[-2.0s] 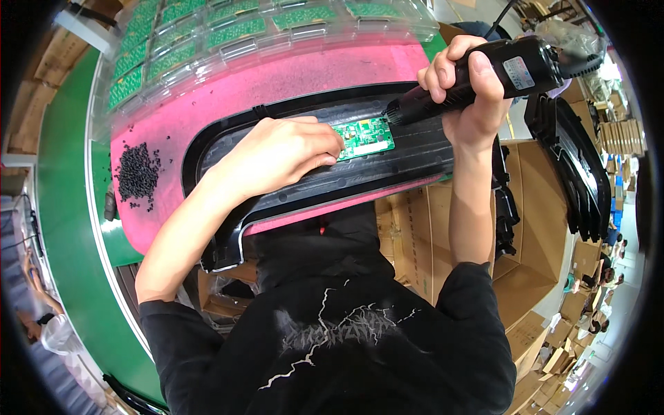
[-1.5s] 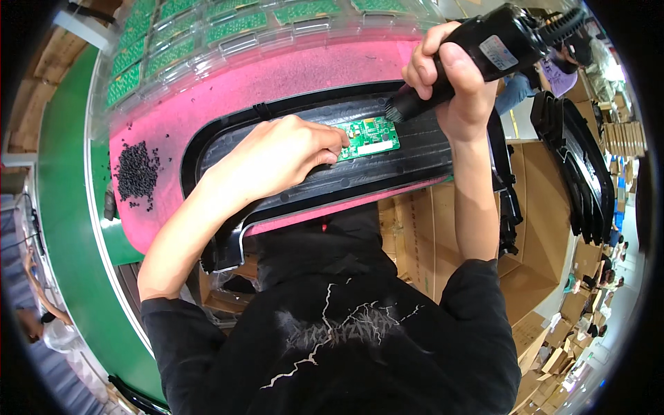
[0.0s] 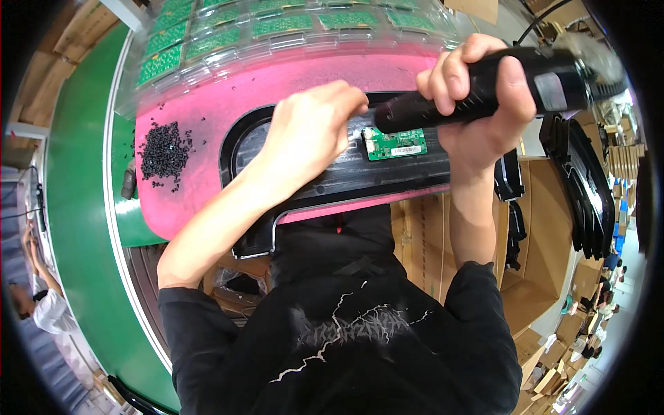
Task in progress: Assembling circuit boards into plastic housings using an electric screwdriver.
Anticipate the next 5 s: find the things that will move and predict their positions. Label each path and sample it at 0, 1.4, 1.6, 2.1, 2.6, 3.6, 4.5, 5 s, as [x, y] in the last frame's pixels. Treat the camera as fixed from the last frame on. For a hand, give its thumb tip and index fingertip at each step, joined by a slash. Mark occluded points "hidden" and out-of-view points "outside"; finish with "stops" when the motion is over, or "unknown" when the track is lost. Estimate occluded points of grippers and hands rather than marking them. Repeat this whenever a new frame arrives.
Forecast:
black electric screwdriver: [486, 89] [502, 133] [495, 131] [459, 113] [496, 140] [531, 125] [501, 99] [426, 66]
black plastic housing: [368, 164] [368, 164] [368, 164] [368, 164] [368, 164] [375, 158] [381, 159] [373, 191]
green circuit board: [395, 143] [395, 143] [395, 143] [395, 143] [395, 143] [401, 140] [408, 145] [403, 179]
left hand: [350, 104]/[353, 98] [375, 138]/[376, 128] [374, 140]/[374, 130] [370, 125]/[361, 122] [374, 152]/[368, 137] [362, 162]/[363, 121] [301, 103]/[291, 84] [273, 181]/[267, 175]
right hand: [514, 70]/[463, 53] [583, 143]/[536, 95] [537, 136]/[489, 95] [415, 128]/[414, 105] [553, 158]/[487, 102] [547, 121]/[509, 91] [496, 76]/[476, 76] [518, 66]/[499, 49]

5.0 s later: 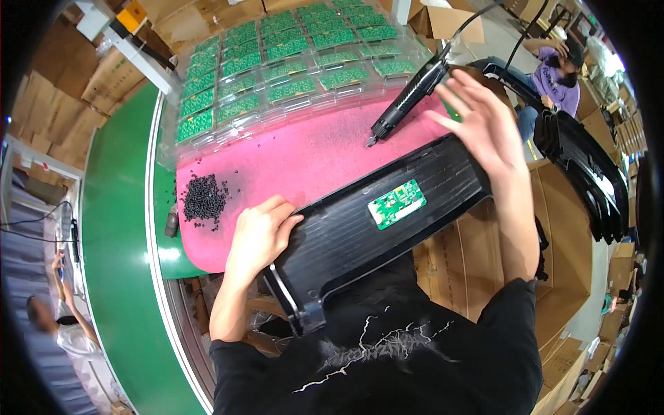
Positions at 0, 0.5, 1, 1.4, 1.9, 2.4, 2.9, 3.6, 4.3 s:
black plastic housing: [379, 220] [110, 217] [102, 274] [110, 275] [116, 296] stops
green circuit board: [396, 204] [91, 198] [97, 256] [103, 287] [111, 301] stops
black plastic housing: hidden [592, 165] [584, 168] [615, 107] [400, 199] [366, 189] [361, 192] [365, 196] [365, 196]
green circuit board: hidden hidden hidden hidden hidden hidden [270, 38] [373, 145] [382, 179]
left hand: [295, 218]/[290, 214] [138, 308]/[128, 300] [113, 315]/[111, 303] [107, 279]/[102, 285] [304, 171]/[303, 142] [295, 162]/[289, 158] [291, 167]/[278, 159] [334, 172]/[360, 134] [350, 203]/[357, 170]
right hand: [478, 83]/[462, 74] [593, 182]/[598, 167] [591, 183]/[596, 177] [611, 158]/[619, 149] [423, 237]/[406, 229] [311, 56]/[290, 38] [296, 38]/[279, 14] [413, 152]/[412, 101] [408, 194]/[403, 163]

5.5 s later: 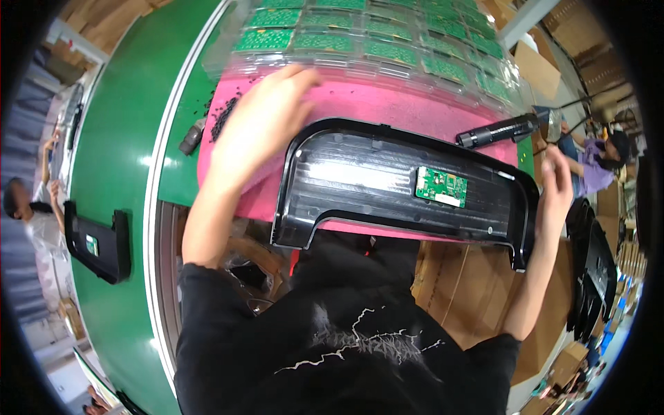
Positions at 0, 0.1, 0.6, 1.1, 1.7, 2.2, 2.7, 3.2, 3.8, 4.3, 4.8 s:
black electric screwdriver: [498, 131] [498, 131] [493, 99] [530, 137] [512, 159] [541, 186] [545, 197] [542, 194] [530, 167] [532, 158] [541, 198]
left hand: [309, 111]/[317, 85] [277, 125]/[288, 101] [268, 126]/[271, 120] [398, 142]/[407, 131] [411, 137]/[413, 128] [415, 160]/[413, 149] [427, 167]/[425, 158] [425, 159]/[438, 153] [415, 179]/[410, 171] [419, 187]/[411, 179] [423, 185]/[422, 179]
right hand: [538, 161]/[544, 145] [546, 142]/[548, 131] [500, 73]/[493, 73] [583, 127]/[551, 103] [529, 149]/[500, 124] [596, 229]/[565, 155] [597, 271]/[586, 179] [590, 256]/[567, 167] [540, 161]/[521, 138] [535, 155]/[508, 135] [595, 240]/[567, 173]

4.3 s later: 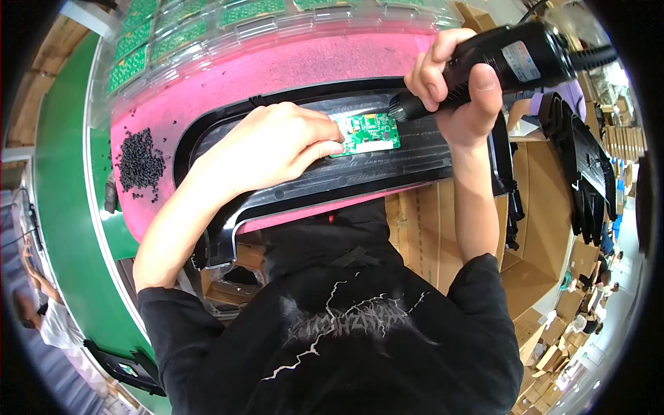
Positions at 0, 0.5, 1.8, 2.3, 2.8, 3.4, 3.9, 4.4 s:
black electric screwdriver: [479, 70] [507, 130] [410, 31] [424, 45] [391, 31] [496, 102] [471, 98] [435, 93]
green circuit board: [368, 134] [343, 141] stops
left hand: [337, 149]/[329, 140] [340, 146]/[340, 137] [309, 70]/[304, 67] [309, 74]/[308, 69] [311, 77]/[309, 72] [330, 124]/[330, 109] [327, 113]/[326, 104] [321, 87]/[315, 83]
right hand: [482, 67]/[432, 47] [603, 196]/[544, 93] [360, 30]/[335, 34] [403, 34]/[354, 34] [341, 42]/[313, 40] [604, 175]/[505, 50] [551, 136]/[431, 61] [402, 135]/[359, 90]

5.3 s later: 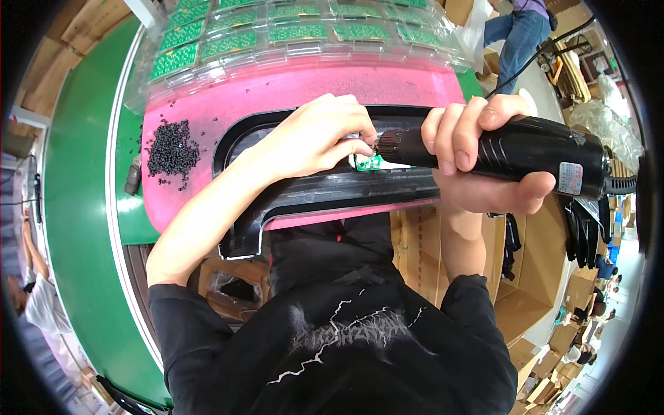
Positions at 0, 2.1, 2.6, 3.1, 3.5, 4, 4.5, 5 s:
black electric screwdriver: [496, 150] hidden [443, 76] stops
black plastic housing: [363, 171] [324, 146] [68, 244] [92, 310] stops
green circuit board: [378, 160] [322, 148] [142, 272] [90, 321] stops
black plastic housing: hidden hidden [582, 190] [579, 185] [581, 197] [579, 196] [615, 188] [412, 169]
left hand: [364, 152]/[364, 138] [172, 222]/[156, 206] [87, 287]/[85, 274] [93, 205]/[79, 198] [268, 62]/[277, 61] [273, 103]/[288, 104] [305, 88]/[320, 87] [346, 127]/[348, 93]
right hand: [565, 220]/[493, 119] [582, 165]/[588, 144] [583, 199]/[591, 195] [565, 212]/[577, 204] [561, 216]/[580, 207] [574, 214]/[581, 203] [605, 209]/[614, 172] [393, 211]/[349, 182]

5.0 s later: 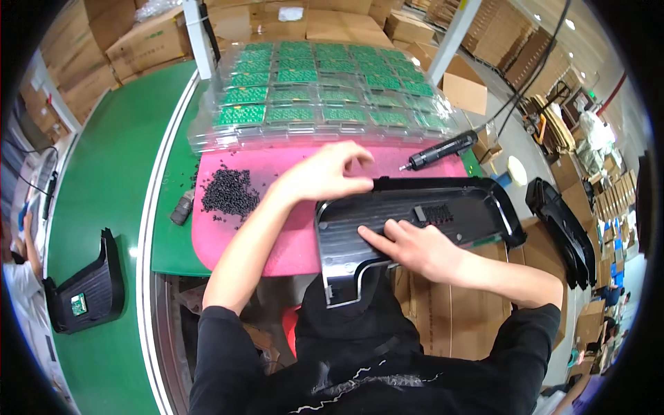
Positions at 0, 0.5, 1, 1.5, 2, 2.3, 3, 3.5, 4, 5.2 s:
black electric screwdriver: [443, 150] [443, 150] [443, 150] [443, 150] [443, 150] [443, 150] [443, 150] [432, 153] [436, 134] [461, 196]
black plastic housing: [415, 223] [398, 226] [371, 232] [371, 237] [371, 237] [371, 237] [354, 225] [363, 226] stops
green circuit board: hidden [376, 82] [375, 79] [395, 165] [386, 219] [380, 222] [386, 213] stops
left hand: [369, 185]/[369, 162] [352, 194]/[351, 182] [323, 190]/[325, 170] [374, 188]/[374, 143] [365, 232]/[360, 201] [360, 233]/[360, 200] [322, 147]/[315, 140] [245, 179]/[247, 175] [251, 173]/[253, 169] [383, 197]/[386, 188]
right hand: [403, 251]/[369, 226] [392, 89]/[381, 67] [375, 88]/[390, 53] [427, 174]/[426, 138] [414, 229]/[411, 199] unknown

